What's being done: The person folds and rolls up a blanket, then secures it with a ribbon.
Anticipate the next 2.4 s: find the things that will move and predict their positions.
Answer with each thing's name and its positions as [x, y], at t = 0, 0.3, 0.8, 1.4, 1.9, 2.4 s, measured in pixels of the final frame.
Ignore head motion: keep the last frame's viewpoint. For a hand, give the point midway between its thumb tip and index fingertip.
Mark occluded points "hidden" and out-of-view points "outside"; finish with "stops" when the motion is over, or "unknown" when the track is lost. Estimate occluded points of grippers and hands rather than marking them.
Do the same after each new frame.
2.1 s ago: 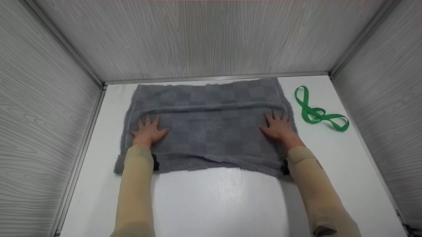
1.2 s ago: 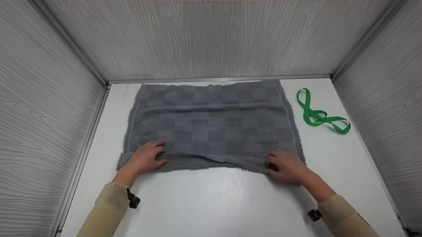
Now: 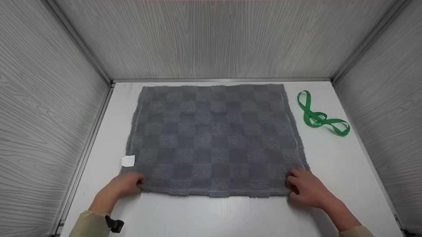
left hand: [134, 183] [128, 183] [124, 180] [113, 156] [106, 140] [99, 139]
right hand: [287, 187] [292, 186] [303, 173] [313, 157] [318, 148] [323, 145]

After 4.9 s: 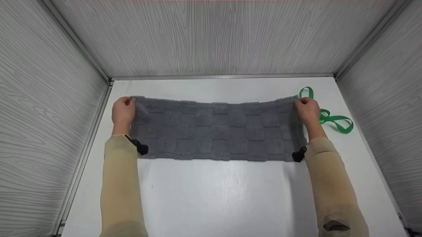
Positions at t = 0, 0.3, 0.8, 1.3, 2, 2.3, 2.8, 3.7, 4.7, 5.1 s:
gray checkered blanket: [218, 130] [218, 131] [218, 131] [218, 131] [216, 131] [215, 131] [214, 131] [209, 125] stops
left hand: [130, 95] [127, 96] [136, 105] [159, 122] [169, 134] [171, 139] [169, 136] unknown
right hand: [294, 97] [295, 96] [298, 99] [287, 120] [282, 134] [282, 138] [280, 140] [268, 142] [276, 129] [283, 120]

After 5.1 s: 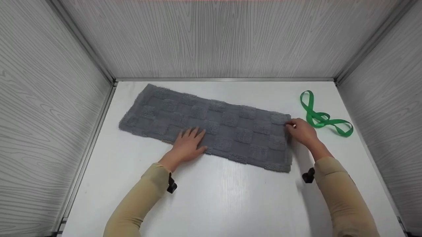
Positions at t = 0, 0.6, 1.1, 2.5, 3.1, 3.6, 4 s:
left hand: [203, 135] [236, 156] [263, 174] [278, 169] [276, 163] [266, 150] [273, 154]
right hand: [283, 122] [282, 121] [283, 115] [287, 113] [287, 114] [289, 109] [292, 105]

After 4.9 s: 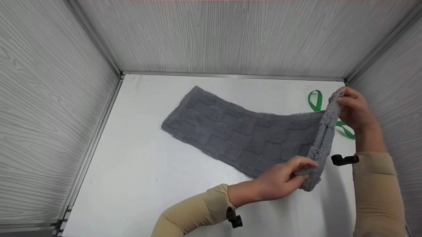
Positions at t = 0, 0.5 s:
gray checkered blanket: [257, 141] [247, 129]
left hand: [307, 165] [252, 132]
right hand: [331, 96] [299, 81]

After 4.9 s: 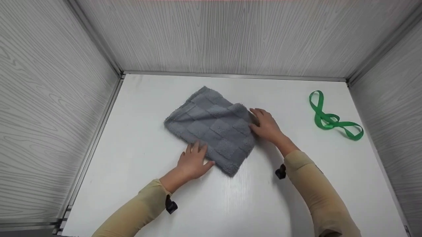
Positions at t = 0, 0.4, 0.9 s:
left hand: [206, 148] [214, 143] [214, 140]
right hand: [247, 114] [243, 124] [246, 130]

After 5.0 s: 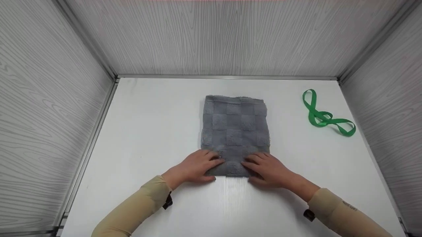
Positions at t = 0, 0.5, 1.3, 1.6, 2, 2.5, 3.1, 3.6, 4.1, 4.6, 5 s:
gray checkered blanket: [235, 136] [235, 135] [235, 129] stops
left hand: [217, 166] [214, 158] [208, 141] [206, 139] [206, 135] [206, 131] [225, 148] unknown
right hand: [242, 167] [245, 161] [258, 145] [258, 140] [258, 136] [258, 137] [258, 137] [249, 136] [252, 140] [260, 137] [261, 128]

